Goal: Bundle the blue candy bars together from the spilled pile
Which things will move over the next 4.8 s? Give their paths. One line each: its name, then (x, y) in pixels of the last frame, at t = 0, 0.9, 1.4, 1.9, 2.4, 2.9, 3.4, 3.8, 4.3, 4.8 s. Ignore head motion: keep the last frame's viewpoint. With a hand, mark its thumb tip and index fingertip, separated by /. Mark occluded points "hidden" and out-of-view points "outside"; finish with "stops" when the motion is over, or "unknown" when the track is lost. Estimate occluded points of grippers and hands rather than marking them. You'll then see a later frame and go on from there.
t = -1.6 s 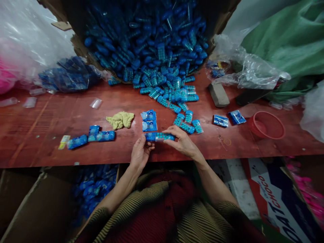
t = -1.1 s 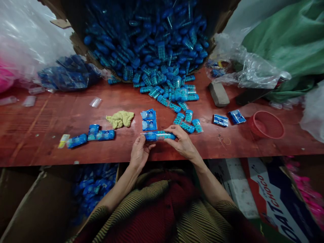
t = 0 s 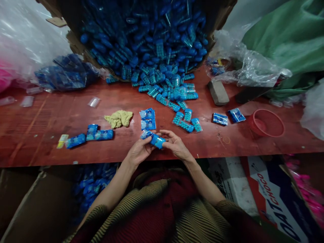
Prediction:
blue candy bar with dotted pattern: (156, 141) (161, 142) (159, 141) (103, 140) (89, 146) stops
blue printed wrapper sleeve: (151, 138) (159, 140) (157, 139) (103, 140) (89, 146) stops
left hand: (153, 137)/(154, 131) (160, 141)/(162, 132) (159, 140)/(162, 136) (88, 141)/(106, 130) (102, 131)/(108, 128) (114, 125)/(107, 119) (134, 119)/(127, 113) (146, 127)/(144, 126) (149, 128)/(147, 129) (152, 129)/(152, 129)
right hand: (161, 143)/(159, 131) (164, 153)/(159, 126) (160, 146)/(161, 125) (152, 137)/(149, 129) (134, 126)/(132, 119) (115, 121)/(113, 118) (150, 124)/(149, 122) (148, 126)/(145, 125) (150, 127)/(150, 130) (156, 124)/(154, 132)

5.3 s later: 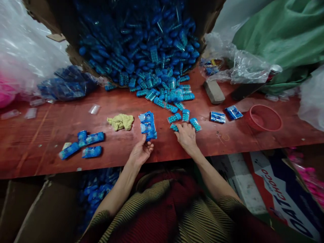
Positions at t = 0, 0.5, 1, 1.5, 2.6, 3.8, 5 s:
blue candy bar with dotted pattern: (176, 128) (177, 129) (177, 129) (173, 128) (168, 138) (169, 138) (166, 140)
right hand: (176, 132)/(176, 128) (161, 134)/(160, 123) (159, 139)/(156, 126) (177, 133)/(173, 126) (170, 141)/(166, 135) (171, 143)/(168, 138) (169, 146)/(166, 141)

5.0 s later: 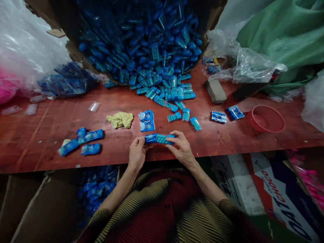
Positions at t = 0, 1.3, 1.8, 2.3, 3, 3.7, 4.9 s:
blue candy bar with dotted pattern: (165, 139) (155, 142) (157, 143) (158, 142) (159, 141) (159, 141) (153, 142)
left hand: (144, 137)/(143, 141) (151, 137)/(154, 132) (158, 139)/(160, 134) (160, 144)/(161, 132) (162, 140)/(163, 134) (163, 141)/(164, 135) (158, 142)/(159, 139)
right hand: (168, 145)/(165, 140) (160, 146)/(159, 132) (159, 150)/(158, 129) (162, 149)/(159, 128) (164, 144)/(160, 128) (165, 143)/(160, 131) (157, 149)/(156, 137)

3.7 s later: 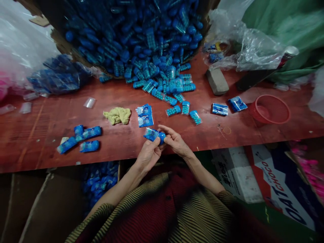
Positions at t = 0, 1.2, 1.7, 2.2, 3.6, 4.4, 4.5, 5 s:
blue candy bar with dotted pattern: (156, 136) (151, 137) (146, 138) (142, 138) (104, 137) stops
blue printed wrapper sleeve: (154, 136) (150, 137) (146, 138) (142, 138) (104, 137) stops
left hand: (161, 137)/(162, 130) (155, 138)/(157, 135) (147, 138)/(145, 137) (141, 136)/(143, 138) (129, 118)/(121, 112) (144, 124)/(143, 125) (143, 126)/(141, 127) (141, 125)/(140, 126)
right hand: (163, 138)/(157, 127) (155, 145)/(154, 132) (150, 143)/(151, 131) (146, 137)/(146, 133) (148, 123)/(146, 122) (145, 118)/(145, 125) (144, 117)/(146, 125) (151, 117)/(151, 109)

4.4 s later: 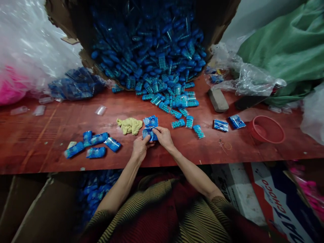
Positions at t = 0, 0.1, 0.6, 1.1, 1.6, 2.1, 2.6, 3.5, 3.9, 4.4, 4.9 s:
blue candy bar with dotted pattern: (178, 124) (178, 124) (178, 124) (178, 124) (178, 124) (178, 124) (178, 124) (177, 124) (171, 130) (165, 139) (164, 140)
blue printed wrapper sleeve: (149, 136) (148, 136) (148, 136) (155, 137) (157, 136) (156, 138) (157, 137) (153, 138) stops
left hand: (152, 134)/(150, 135) (151, 136)/(149, 137) (150, 135)/(148, 136) (157, 136)/(155, 136) (158, 133)/(155, 133) (158, 133)/(155, 136) (156, 133)/(154, 136) (148, 134)/(149, 139) stops
right hand: (153, 129)/(152, 135) (152, 128)/(153, 135) (159, 129)/(159, 121) (158, 133)/(160, 138) (160, 132)/(162, 138) (159, 132)/(160, 137) (157, 133)/(157, 136) (171, 128)/(170, 125) (171, 134)/(171, 130) (164, 142)/(162, 135) (163, 144)/(161, 136)

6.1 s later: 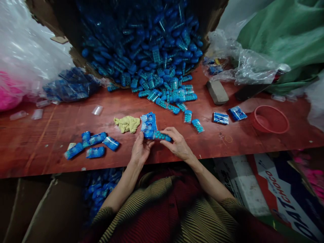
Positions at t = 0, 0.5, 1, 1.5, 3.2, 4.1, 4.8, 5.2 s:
blue candy bar with dotted pattern: (162, 136) (157, 139) (159, 140) (159, 143) (110, 137) stops
blue printed wrapper sleeve: (149, 134) (152, 137) (156, 138) (157, 140) (110, 137) stops
blue printed wrapper sleeve: hidden hidden hidden hidden (147, 130) (151, 133) (154, 136) (150, 134)
left hand: (144, 131)/(146, 133) (150, 132)/(151, 133) (153, 136)/(155, 133) (159, 142)/(163, 133) unknown
right hand: (161, 141)/(158, 132) (159, 143)/(155, 136) (161, 143)/(159, 132) (159, 157)/(157, 127) (151, 127)/(150, 126) (153, 131)/(155, 133) (156, 130)/(158, 134) (154, 130)/(155, 134)

